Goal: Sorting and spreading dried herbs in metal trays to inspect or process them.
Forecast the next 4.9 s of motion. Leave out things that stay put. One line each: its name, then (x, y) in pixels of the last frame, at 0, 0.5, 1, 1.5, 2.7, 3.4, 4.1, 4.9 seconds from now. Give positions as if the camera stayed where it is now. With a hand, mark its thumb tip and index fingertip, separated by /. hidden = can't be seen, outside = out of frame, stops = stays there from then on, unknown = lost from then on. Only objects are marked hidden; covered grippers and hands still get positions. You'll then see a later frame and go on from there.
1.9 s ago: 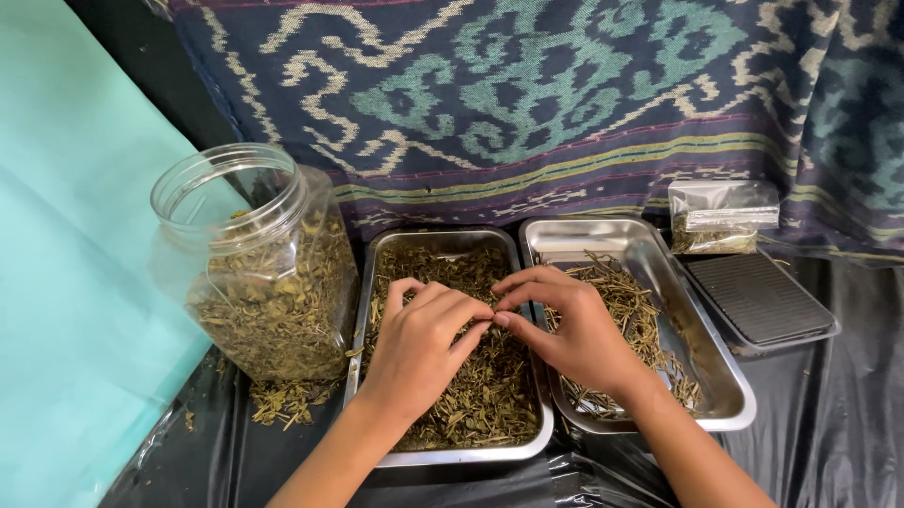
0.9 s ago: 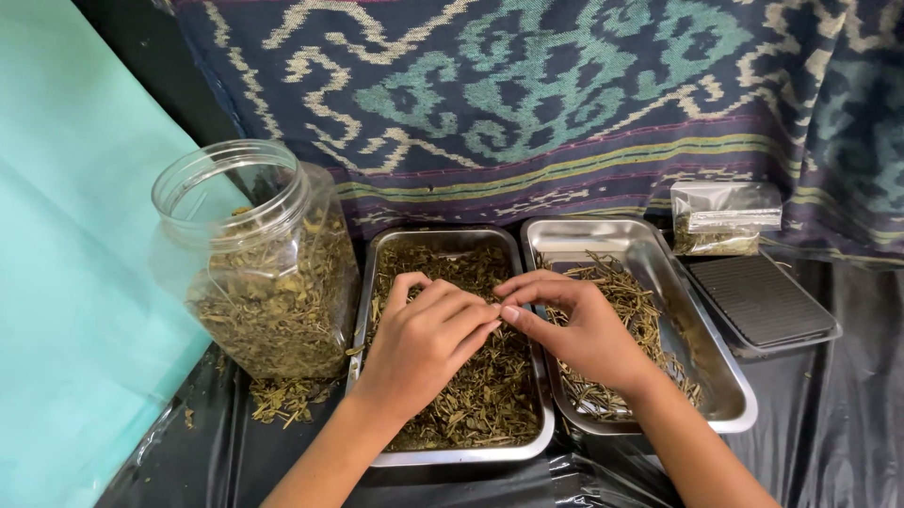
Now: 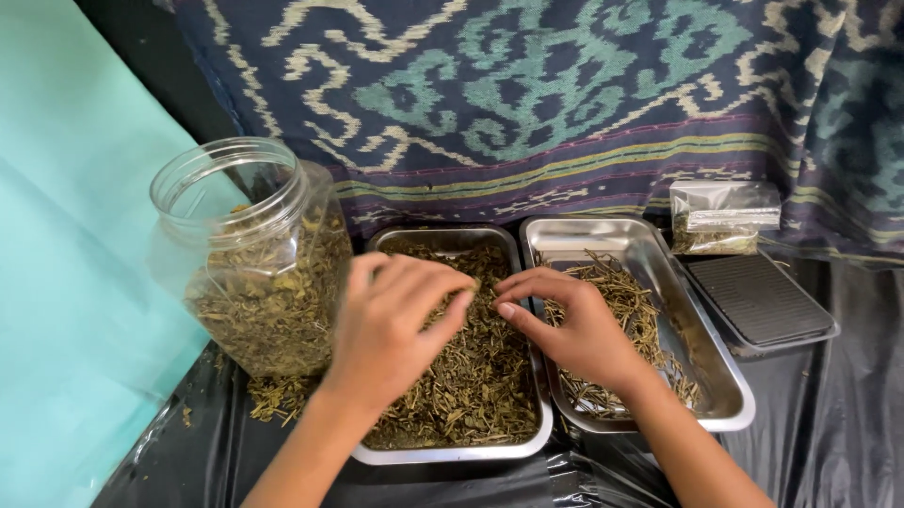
small dried herb sprig: hidden hidden hidden hidden (494, 317) (485, 312) (508, 292) (581, 283)
left hand: (466, 292)/(471, 282) (164, 149)/(161, 136) (405, 239)/(419, 239) (437, 296)/(442, 295) (458, 305)/(458, 307) (474, 326)/(472, 303) (463, 315)/(465, 304) (461, 312)/(451, 305)
right hand: (505, 310)/(496, 308) (501, 322)/(499, 309) (513, 329)/(506, 308) (533, 318)/(510, 294) (504, 323)/(496, 312) (502, 321)/(492, 305) (514, 306)/(514, 272) (598, 290)/(587, 280)

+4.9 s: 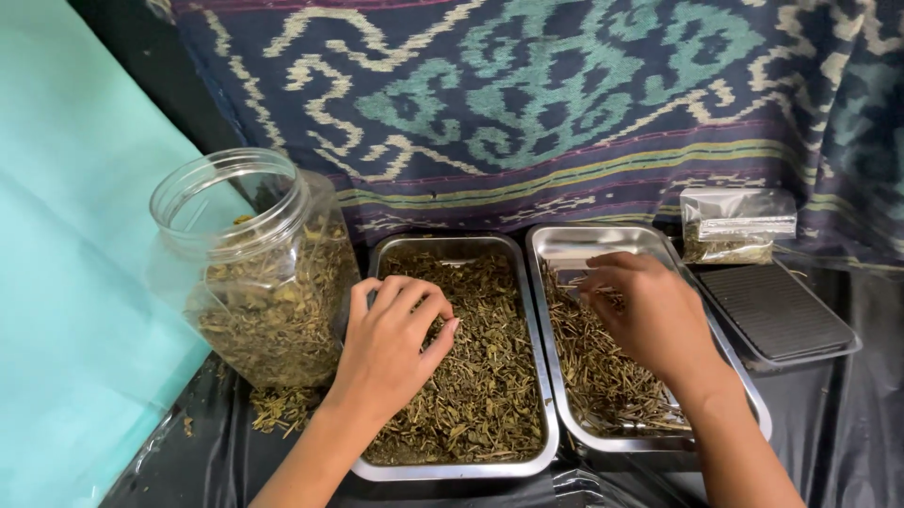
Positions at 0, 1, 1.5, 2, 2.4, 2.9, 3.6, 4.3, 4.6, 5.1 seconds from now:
left hand: (454, 323)/(445, 317) (470, 342)/(470, 319) (469, 338)/(468, 332) (443, 311)/(447, 309) (441, 315)/(442, 314) (456, 330)/(460, 314) (456, 321)/(455, 310) (345, 224)/(360, 214) (439, 314)/(446, 305) (473, 345)/(475, 332)
right hand: (596, 300)/(585, 289) (498, 341)/(498, 331) (489, 350)/(488, 338) (565, 288)/(565, 288) (513, 332)/(513, 332) (494, 340)/(505, 329) (489, 332)/(487, 324) (465, 384)/(449, 348) (483, 375)/(480, 366) (491, 344)/(489, 332)

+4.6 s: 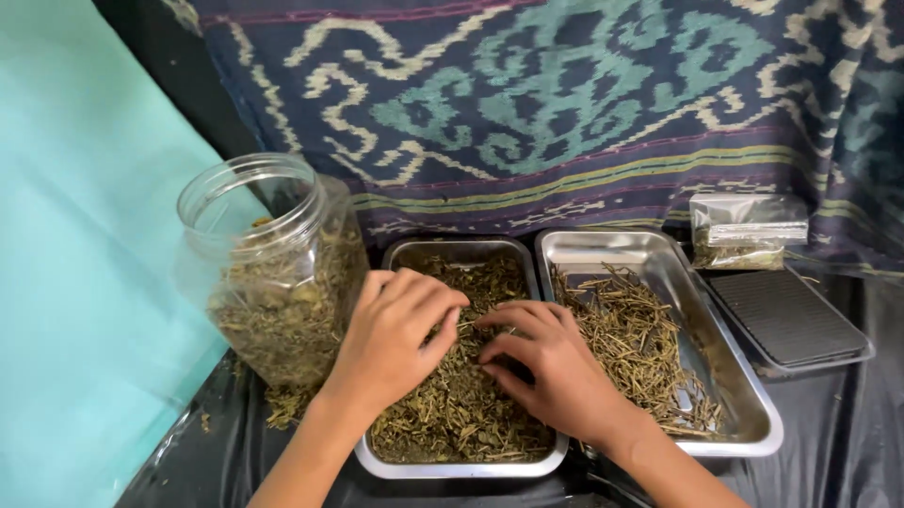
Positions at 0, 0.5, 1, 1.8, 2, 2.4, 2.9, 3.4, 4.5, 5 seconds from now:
left hand: (451, 313)/(458, 305) (483, 345)/(485, 332) (478, 336)/(476, 328) (461, 315)/(455, 319) (462, 314)/(456, 319) (460, 324)/(460, 317) (493, 350)/(499, 325) (495, 349)/(496, 328) (286, 185)/(287, 167) (438, 273)/(444, 268)
right hand: (493, 375)/(490, 365) (501, 345)/(499, 333) (501, 354)/(496, 329) (567, 308)/(575, 305) (504, 356)/(505, 329) (510, 342)/(510, 333) (506, 344)/(495, 341) (500, 348)/(496, 347) (557, 296)/(546, 272) (599, 304)/(593, 296)

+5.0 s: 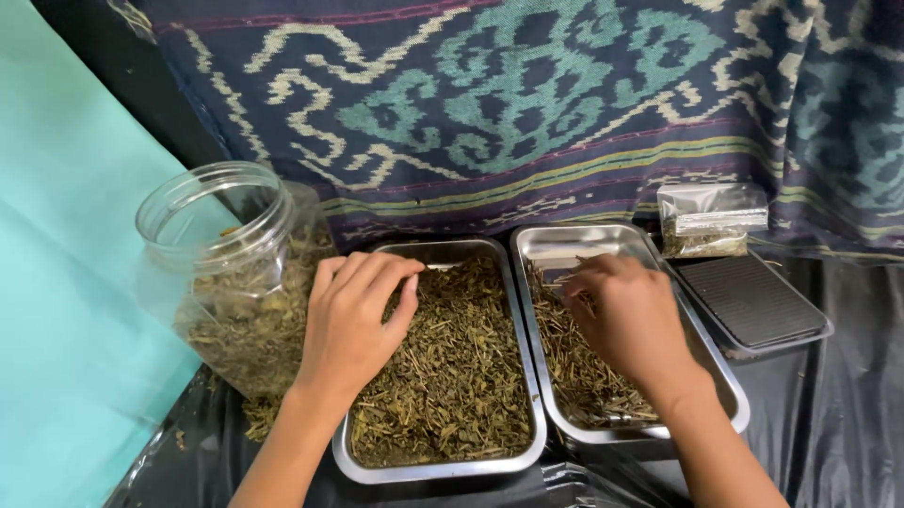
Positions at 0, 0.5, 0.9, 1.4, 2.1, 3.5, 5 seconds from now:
left hand: (415, 277)/(422, 272) (399, 312)/(415, 269) (404, 307)/(418, 272) (404, 299)/(414, 269) (431, 304)/(441, 294) (439, 315)/(440, 300) (463, 327)/(460, 323)
right hand: (579, 301)/(572, 293) (424, 418)/(408, 323) (436, 375)/(424, 344) (447, 364)/(428, 332) (459, 371)/(465, 361) (481, 387)/(459, 373) (475, 344)/(469, 324)

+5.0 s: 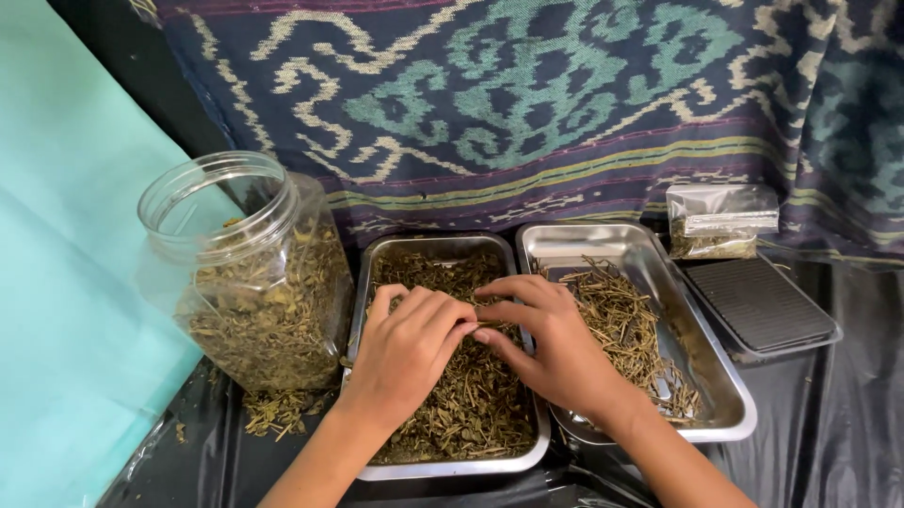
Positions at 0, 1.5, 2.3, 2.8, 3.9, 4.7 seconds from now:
small dried herb sprig: hidden (474, 360) (478, 326) (478, 325) hidden hidden
left hand: (469, 322)/(467, 319) (459, 317)/(459, 308) (471, 324)/(469, 329) (469, 327)/(472, 327) (440, 309)/(438, 301) (444, 306)/(442, 308)
right hand: (481, 340)/(475, 320) (486, 369)/(479, 356) (491, 333)/(489, 321) (485, 332)/(484, 325) (472, 370)/(476, 358) (521, 318)/(518, 310)

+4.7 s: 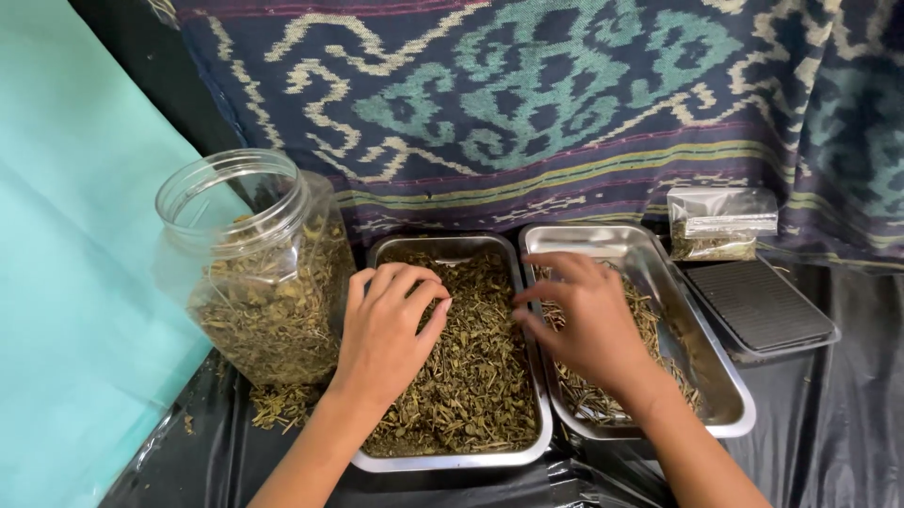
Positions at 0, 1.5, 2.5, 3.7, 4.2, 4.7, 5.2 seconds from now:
small dried herb leaf: hidden hidden hidden (487, 384) (485, 338) (488, 340) (419, 258)
left hand: (446, 301)/(443, 302) (445, 299)/(447, 299) (428, 293)/(428, 284) (436, 295)/(438, 294) (468, 324)/(473, 315) (481, 338)/(483, 334) (405, 269)/(412, 258)
right hand: (522, 313)/(519, 305) (485, 353)/(487, 343) (465, 428)/(463, 410) (498, 391)/(496, 382) (491, 346)/(492, 344) (493, 343)/(493, 345) (485, 356)/(487, 352)

